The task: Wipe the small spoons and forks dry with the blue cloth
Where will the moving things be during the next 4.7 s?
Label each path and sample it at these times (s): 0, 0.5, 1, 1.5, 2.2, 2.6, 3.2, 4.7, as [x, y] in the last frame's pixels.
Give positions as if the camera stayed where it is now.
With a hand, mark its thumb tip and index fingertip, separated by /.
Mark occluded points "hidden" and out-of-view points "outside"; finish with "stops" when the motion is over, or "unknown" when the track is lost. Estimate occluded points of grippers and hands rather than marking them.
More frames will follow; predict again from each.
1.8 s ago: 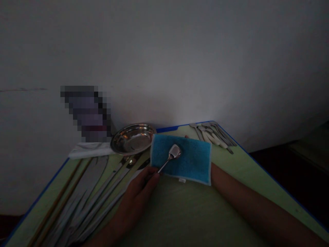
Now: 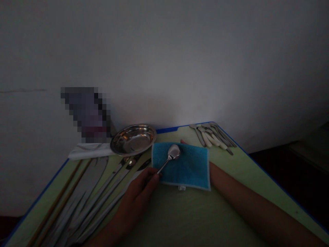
small steel spoon: [165, 163] [159, 161] [164, 167] stops
blue cloth with white trim: [181, 165] [180, 159] [172, 159] [170, 159] stops
left hand: [159, 175]/[162, 177] [153, 173]/[159, 173] [161, 180]/[164, 187] [162, 183]/[163, 191] [163, 185]/[167, 189] [163, 185]/[167, 186] [164, 185]/[166, 190] [163, 186]/[166, 191]
right hand: [178, 141]/[163, 152] [170, 155]/[162, 157] [170, 150]/[162, 159] [173, 156]/[171, 159] [172, 156]/[167, 158] stops

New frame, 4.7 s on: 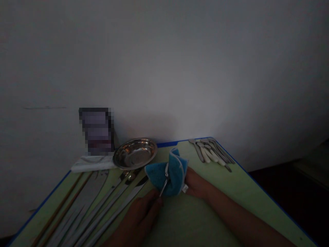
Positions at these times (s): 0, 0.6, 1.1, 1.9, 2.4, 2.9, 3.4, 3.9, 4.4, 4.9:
small steel spoon: [164, 185] [167, 182] [164, 180] [167, 180] [166, 180] [166, 190] [166, 190] [166, 191] [165, 197] [166, 203]
blue cloth with white trim: [168, 174] [173, 171] [173, 171] [178, 171] [176, 173] [174, 175] [171, 177] [169, 178] [165, 180] [165, 185]
left hand: [163, 203]/[165, 209] [159, 196]/[164, 203] [157, 193]/[160, 183] [155, 191]/[160, 183] [160, 196]/[164, 187] [167, 208]/[170, 213] [168, 211]/[171, 215] [168, 213]/[170, 216] [167, 217]/[171, 220] [168, 221]/[172, 227]
right hand: [171, 169]/[169, 172] [175, 161]/[169, 168] [180, 157]/[168, 164] [182, 155]/[166, 160] unknown

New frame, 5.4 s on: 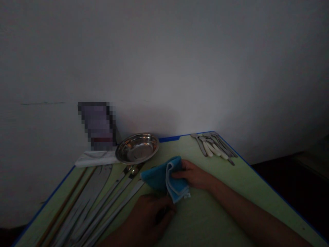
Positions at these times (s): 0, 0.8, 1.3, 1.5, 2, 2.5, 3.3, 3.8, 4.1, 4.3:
small steel spoon: [168, 193] [168, 187] [168, 191] [169, 189] [167, 188] [168, 177] [167, 181] [170, 180] [172, 183] [175, 178]
blue cloth with white trim: [167, 178] [168, 173] [167, 173] [168, 173] [167, 173] [178, 164] [175, 162] [176, 164] [173, 166] hidden
left hand: [172, 211]/[173, 219] [172, 208]/[175, 213] [173, 209]/[176, 214] [173, 210]/[176, 213] [171, 210]/[175, 213] [166, 197]/[173, 192] [170, 215]/[175, 196] [173, 213]/[178, 193] [171, 218]/[179, 198] [173, 213]/[181, 197]
right hand: [172, 178]/[169, 172] [174, 162]/[170, 165] [174, 169]/[172, 165] [174, 170]/[172, 165] [173, 166]/[170, 166] [184, 148]/[168, 156] [183, 150]/[169, 154] [183, 150]/[170, 155] [178, 154]/[166, 160] unknown

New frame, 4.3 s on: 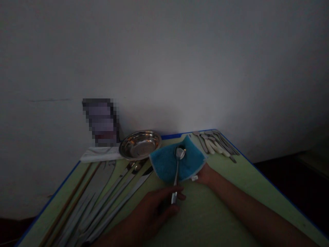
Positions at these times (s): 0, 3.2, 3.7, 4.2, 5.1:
small steel spoon: [177, 174] [173, 175] stops
left hand: [176, 206]/[183, 192] [169, 198]/[168, 191] [168, 194]/[168, 190] [167, 191]/[165, 190] [169, 190]/[172, 187]

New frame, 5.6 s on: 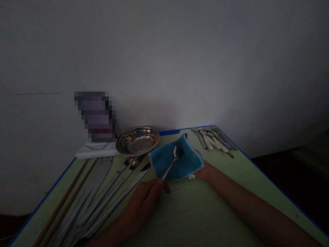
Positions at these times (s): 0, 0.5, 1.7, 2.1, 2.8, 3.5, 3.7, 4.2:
small steel spoon: [167, 172] [163, 163] [172, 172] [174, 174] [172, 169] stops
left hand: [160, 180]/[167, 192] [159, 173]/[165, 177] [167, 197]/[174, 174] [167, 200]/[175, 175] [176, 199]/[177, 178] [175, 201]/[180, 184] [176, 199]/[179, 181] [175, 198]/[177, 178]

